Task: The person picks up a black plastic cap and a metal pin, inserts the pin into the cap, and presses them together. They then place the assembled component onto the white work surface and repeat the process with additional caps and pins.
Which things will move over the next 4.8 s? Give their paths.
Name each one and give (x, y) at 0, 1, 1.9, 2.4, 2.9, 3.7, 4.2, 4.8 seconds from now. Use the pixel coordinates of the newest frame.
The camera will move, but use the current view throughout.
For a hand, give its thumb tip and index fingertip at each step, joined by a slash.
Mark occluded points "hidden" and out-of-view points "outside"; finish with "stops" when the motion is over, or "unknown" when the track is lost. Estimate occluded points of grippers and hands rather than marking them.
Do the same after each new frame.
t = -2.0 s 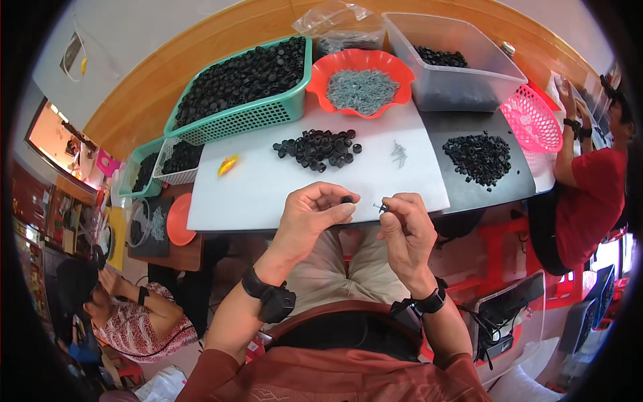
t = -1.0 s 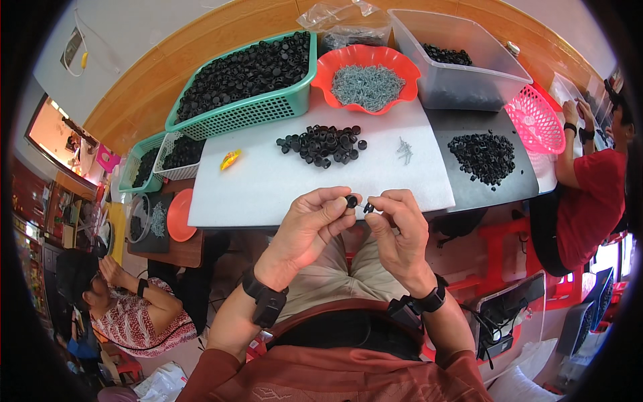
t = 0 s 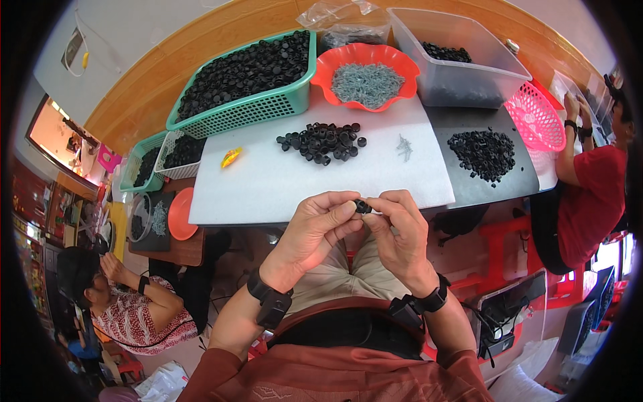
black plastic cap: (360, 206) (371, 213) (375, 219) (367, 227) (364, 232) hidden hidden hidden
small black insert with metal pin: (367, 209) (374, 214) (377, 220) hidden hidden hidden hidden hidden
left hand: (347, 205)/(356, 195) (359, 212)/(368, 205) (367, 219)/(374, 216) (363, 223)/(365, 216) (361, 230)/(360, 222) (211, 100)/(207, 94) (285, 160)/(282, 147) (290, 166)/(286, 152)
right hand: (367, 215)/(367, 200) (374, 221)/(380, 209) (376, 224)/(381, 217) (367, 236)/(368, 218) (359, 240)/(360, 223) (374, 238)/(374, 225) (385, 232)/(385, 221) (416, 191)/(417, 181)

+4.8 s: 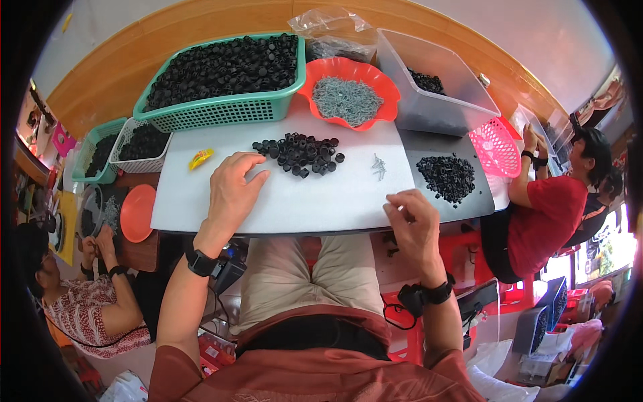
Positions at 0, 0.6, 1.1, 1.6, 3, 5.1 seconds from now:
right hand: (388, 208)/(389, 199) (352, 167)/(349, 156) (342, 175)/(341, 161) (330, 180)/(331, 170) (349, 168)/(336, 162) (333, 174)/(332, 166)

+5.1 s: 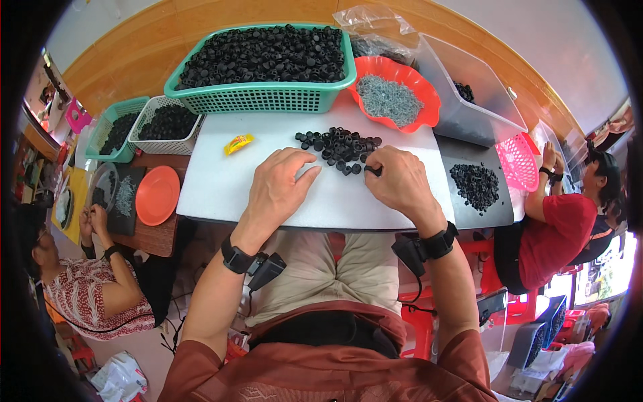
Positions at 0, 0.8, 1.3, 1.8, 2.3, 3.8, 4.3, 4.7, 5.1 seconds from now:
black plastic cap: (376, 171) (370, 170) (372, 177) (375, 185) stops
small black plastic insert: hidden hidden (362, 191) (356, 195) (359, 197) (360, 198) (364, 199) (370, 204) (376, 211)
thin metal pin: hidden hidden hidden hidden hidden (418, 166) (408, 192) (383, 206) (380, 213)
left hand: (315, 170)/(310, 158) (316, 169)/(312, 158) (352, 192)/(355, 183) (352, 201)/(355, 192) (357, 204)/(359, 193) (358, 206)/(358, 197) (360, 204)/(362, 195) (364, 206)/(369, 197) (370, 214)/(377, 202)
right hand: (374, 172)/(373, 164) (377, 174)/(379, 166) (365, 204)/(372, 190) (395, 211)/(400, 204) (422, 177)/(420, 172) (427, 176)/(425, 170) (411, 200)/(405, 193) (390, 209)/(385, 208) (385, 212)/(382, 212)

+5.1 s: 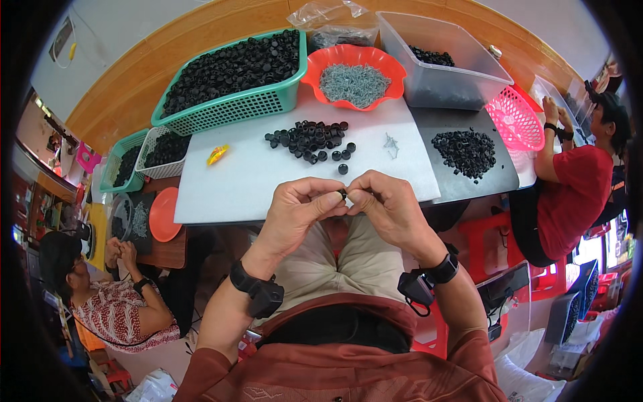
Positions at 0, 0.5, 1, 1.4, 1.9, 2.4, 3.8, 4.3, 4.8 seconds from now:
small black plastic insert: (342, 194) (347, 199) (350, 203) (355, 205) stops
thin metal pin: (347, 195) (350, 201) (353, 206) (358, 208) (359, 211) hidden (360, 209) stops
left hand: (334, 197)/(342, 185) (341, 204)/(346, 193) (343, 206)/(348, 196) (348, 209)/(354, 198) (350, 211)/(354, 200) (353, 212)/(355, 203) (346, 210)/(356, 201) (350, 213)/(354, 204) (348, 207)/(353, 195)
right hand: (351, 193)/(350, 194) (355, 201)/(357, 198) (358, 201)/(356, 203) (362, 203)/(363, 202) (363, 203)/(362, 205) (363, 205)/(355, 209) (368, 210)/(360, 209) (361, 213)/(358, 210) (358, 222)/(357, 198)

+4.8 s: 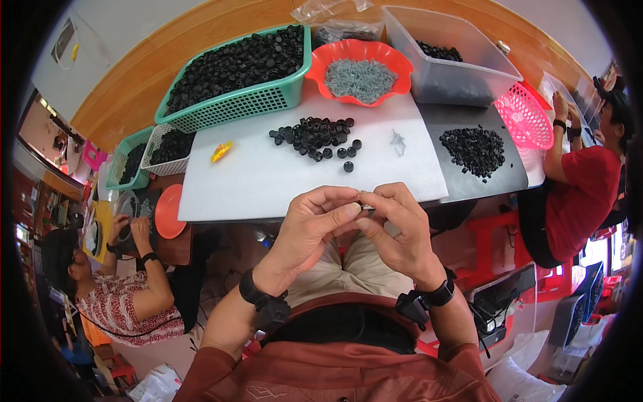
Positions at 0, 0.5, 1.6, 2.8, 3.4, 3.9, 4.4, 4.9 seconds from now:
black plastic cap: (349, 167) (349, 167) (349, 167) (354, 175) (352, 181) (350, 181) (350, 183) (356, 189)
small black plastic insert: (362, 206) (361, 206) (366, 203) (401, 194) (395, 193) (389, 192) (370, 191) (363, 192)
thin metal pin: (366, 207) (367, 210) (365, 201) (396, 192) (389, 191) (384, 189) (366, 189) (365, 193)
left hand: (352, 206)/(357, 193) (348, 206)/(353, 201) (354, 202)/(359, 193) (356, 183)/(354, 176) (355, 189)/(354, 175) (339, 179)/(350, 169) (337, 183)/(345, 170) (341, 189)/(350, 177)
right hand: (362, 221)/(361, 197) (357, 217)/(360, 189) (367, 209)/(371, 193) (399, 199)/(401, 187) (394, 198)/(394, 186) (388, 198)/(388, 185) (370, 199)/(373, 182) (365, 199)/(364, 181)

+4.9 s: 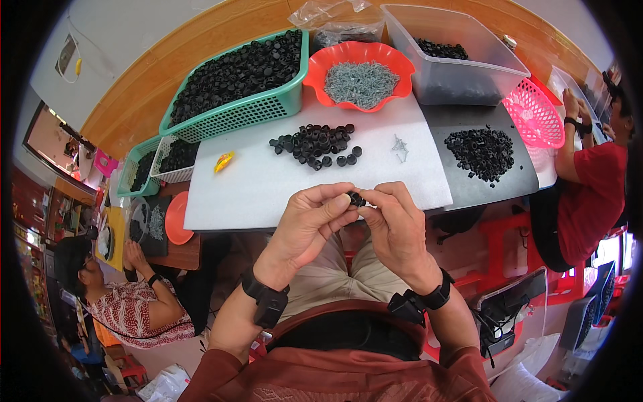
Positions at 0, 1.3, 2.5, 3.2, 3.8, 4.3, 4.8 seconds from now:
black plastic cap: (355, 199) (364, 209) (368, 213) (373, 217) (368, 222) hidden hidden
small black plastic insert: (362, 202) (367, 210) (369, 214) (374, 218) hidden hidden hidden
left hand: (339, 199)/(349, 186) (353, 210)/(362, 200) (359, 217)/(365, 206) (364, 223)/(371, 212) (359, 223)/(361, 212) (360, 229)/(359, 216) (222, 99)/(217, 91)
right hand: (364, 209)/(362, 191) (370, 216)/(373, 203) (374, 220)/(375, 208) (375, 222)/(379, 213) (365, 229)/(362, 206) (360, 233)/(360, 219) (380, 231)/(380, 220)

